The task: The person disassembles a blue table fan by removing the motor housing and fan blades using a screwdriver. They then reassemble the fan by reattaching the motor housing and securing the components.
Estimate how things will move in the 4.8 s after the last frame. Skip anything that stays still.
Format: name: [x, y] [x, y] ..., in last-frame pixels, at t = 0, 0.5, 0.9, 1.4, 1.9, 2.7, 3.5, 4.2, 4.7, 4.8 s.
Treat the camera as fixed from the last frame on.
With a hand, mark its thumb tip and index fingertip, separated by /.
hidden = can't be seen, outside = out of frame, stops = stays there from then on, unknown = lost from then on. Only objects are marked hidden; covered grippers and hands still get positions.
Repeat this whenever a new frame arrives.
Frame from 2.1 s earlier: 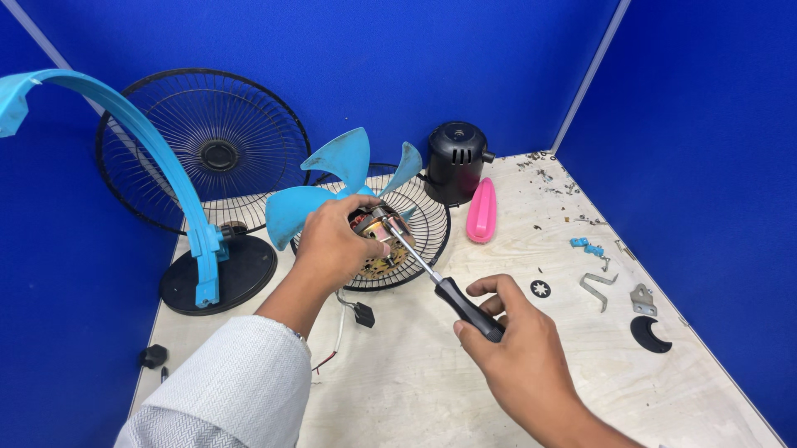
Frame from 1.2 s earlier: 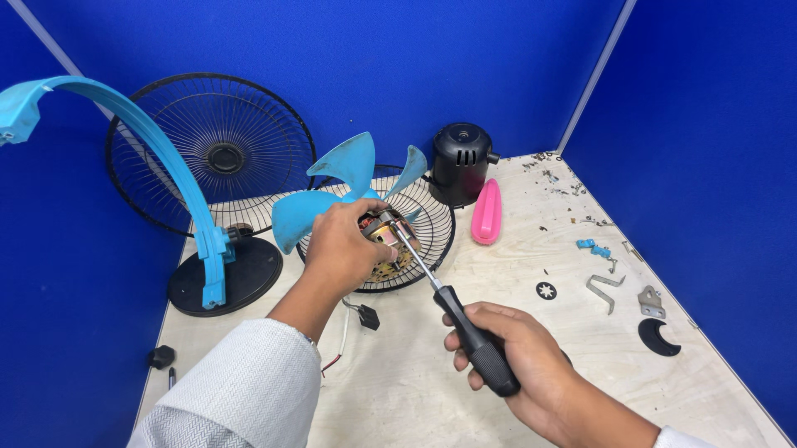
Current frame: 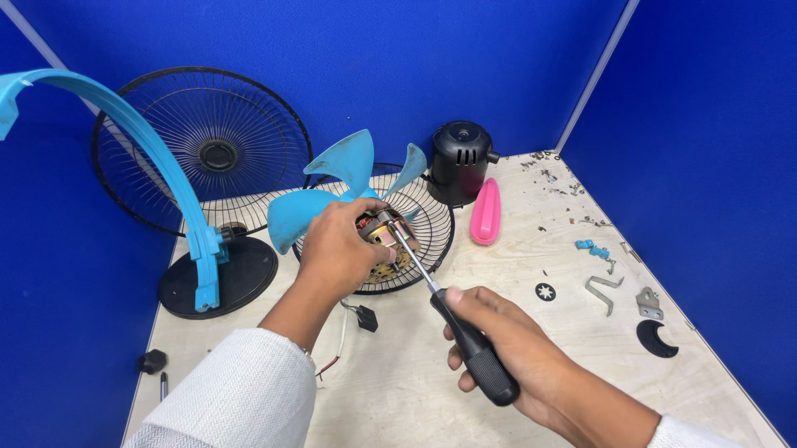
right hand: [456, 298]/[450, 320] [443, 300]/[444, 317] [450, 294]/[444, 318] [449, 291]/[438, 318] [432, 303]/[440, 309] [436, 299]/[436, 303] [433, 307]/[437, 321] [439, 306]/[431, 321] [443, 303]/[447, 315] [447, 294]/[445, 317]

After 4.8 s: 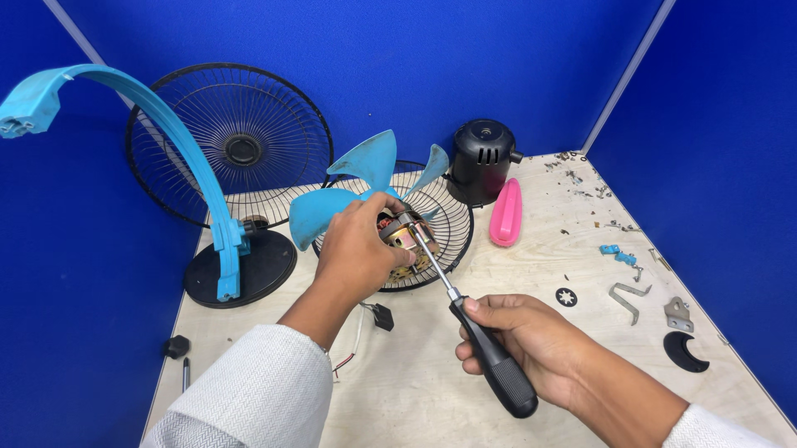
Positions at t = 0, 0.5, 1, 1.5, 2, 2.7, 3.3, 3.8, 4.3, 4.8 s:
black-handled screwdriver: [477, 333] [473, 333] [485, 330] [533, 341] [480, 308] stops
metal fan motor with blue blades: [400, 227] [400, 226] [398, 232] [394, 220] [387, 216] [363, 130] [372, 219] [384, 236] [384, 240] [378, 252]
black wire fan grille with clips: [396, 227] [396, 227] [396, 227] [396, 227] [396, 227] [394, 228] [391, 265] [387, 263] [388, 265] [384, 273]
left hand: [413, 264]/[401, 216] [413, 262]/[404, 212] [410, 267]/[405, 211] [399, 252]/[386, 194] [389, 235]/[378, 187] [348, 120]/[337, 105] [342, 196]/[350, 216] [361, 214]/[360, 238] [365, 219]/[357, 242] [359, 224]/[353, 244]
right hand: [467, 295]/[464, 318] [454, 302]/[459, 326] [473, 286]/[450, 314] [513, 332]/[517, 319] [496, 321]/[508, 283] [447, 256]/[474, 218] [473, 281]/[481, 252] [468, 275]/[470, 247] [467, 284]/[465, 259] [470, 312]/[457, 287]

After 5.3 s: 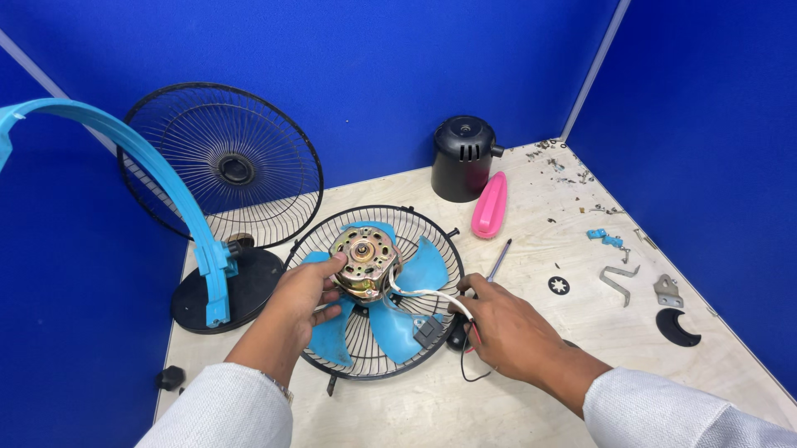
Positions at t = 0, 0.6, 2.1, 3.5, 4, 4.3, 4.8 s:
left hand: [342, 255]/[338, 269] [357, 271]/[344, 276] [344, 268]/[345, 282] [344, 267]/[344, 278] [340, 259]/[341, 272] [340, 258]/[343, 270] [361, 253]/[356, 274]
right hand: [472, 330]/[454, 309] [471, 340]/[462, 308] [482, 351]/[458, 302] [479, 352]/[463, 303] [480, 350]/[460, 305] [481, 349]/[461, 305] [492, 358]/[464, 305]

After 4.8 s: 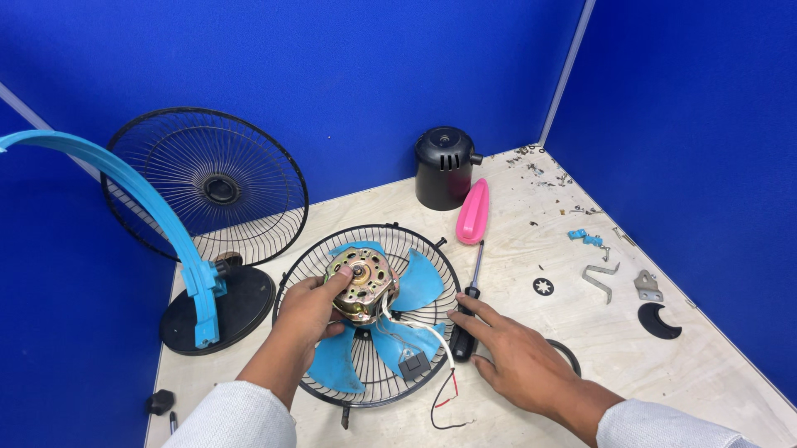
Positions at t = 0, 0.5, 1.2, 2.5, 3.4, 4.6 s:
left hand: [348, 268]/[345, 289] [346, 267]/[333, 276] [345, 266]/[326, 267] [338, 270]/[322, 257] [354, 325]/[344, 322] [342, 385]/[336, 381]

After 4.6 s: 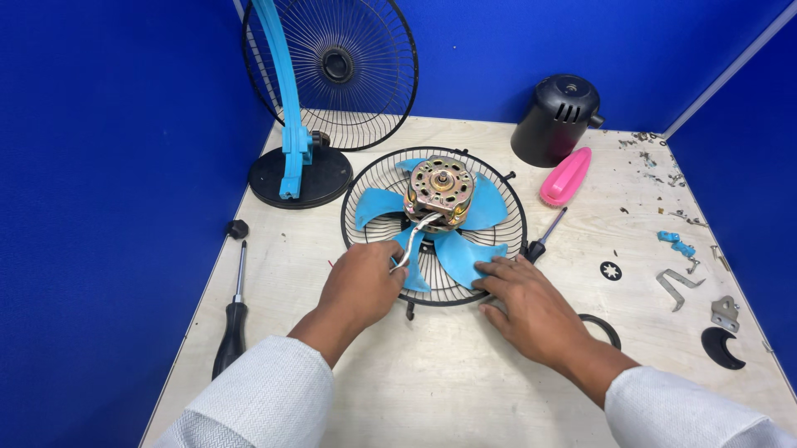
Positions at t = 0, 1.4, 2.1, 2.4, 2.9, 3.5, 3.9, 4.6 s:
black-handled screwdriver: [529, 256] [529, 256] [558, 247] [580, 257] stops
metal fan motor with blue blades: [438, 199] [438, 199] [441, 188] [436, 161] [438, 186] [436, 202] stops
left hand: [404, 273]/[398, 268] [395, 260]/[369, 232] [461, 215]/[439, 141] [457, 179]/[431, 110] [455, 219]/[435, 141] [392, 201]/[375, 153] [291, 302]/[282, 278] [417, 301]/[401, 270]
right hand: [482, 307]/[473, 281] [505, 282]/[528, 226] [540, 232]/[547, 206] [522, 242]/[530, 218] [545, 271]/[550, 244] [562, 283]/[562, 255] [575, 309]/[564, 277] [592, 316]/[583, 285]

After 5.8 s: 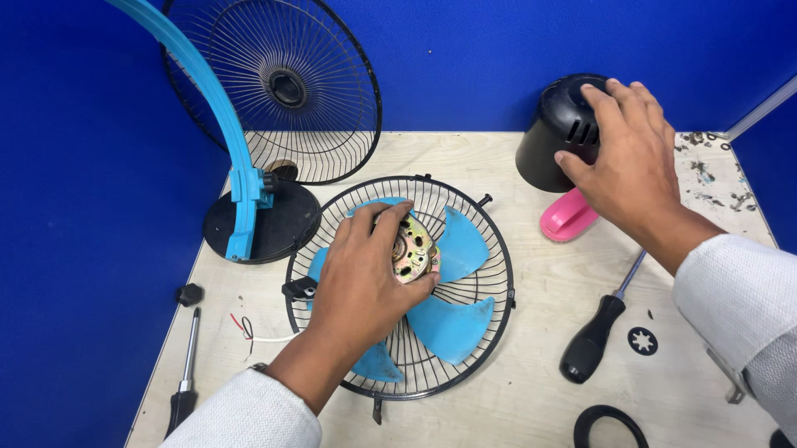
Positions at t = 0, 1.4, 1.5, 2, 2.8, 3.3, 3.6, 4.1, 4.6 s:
metal fan motor with blue blades: [401, 255] [383, 269] [373, 259] [376, 253] [382, 292] [382, 296] [366, 337] stops
black vented motor housing: [567, 133] [638, 105] [657, 106] [654, 123] [618, 103] [575, 109] [436, 197] [418, 237] [419, 246]
left hand: [432, 281]/[403, 206] [401, 312]/[357, 213] [391, 304]/[342, 202] [399, 296]/[345, 194] [407, 339]/[359, 237] [397, 344]/[342, 242] [309, 328]/[305, 265] [324, 351]/[331, 339] [304, 348]/[312, 336]
right hand: [563, 162]/[589, 91] [640, 160]/[772, 72] [663, 169]/outside [663, 192]/outside [626, 188]/[781, 85] [594, 201]/[726, 75] [420, 307]/[461, 170] [380, 335]/[405, 215] [376, 345]/[397, 223]

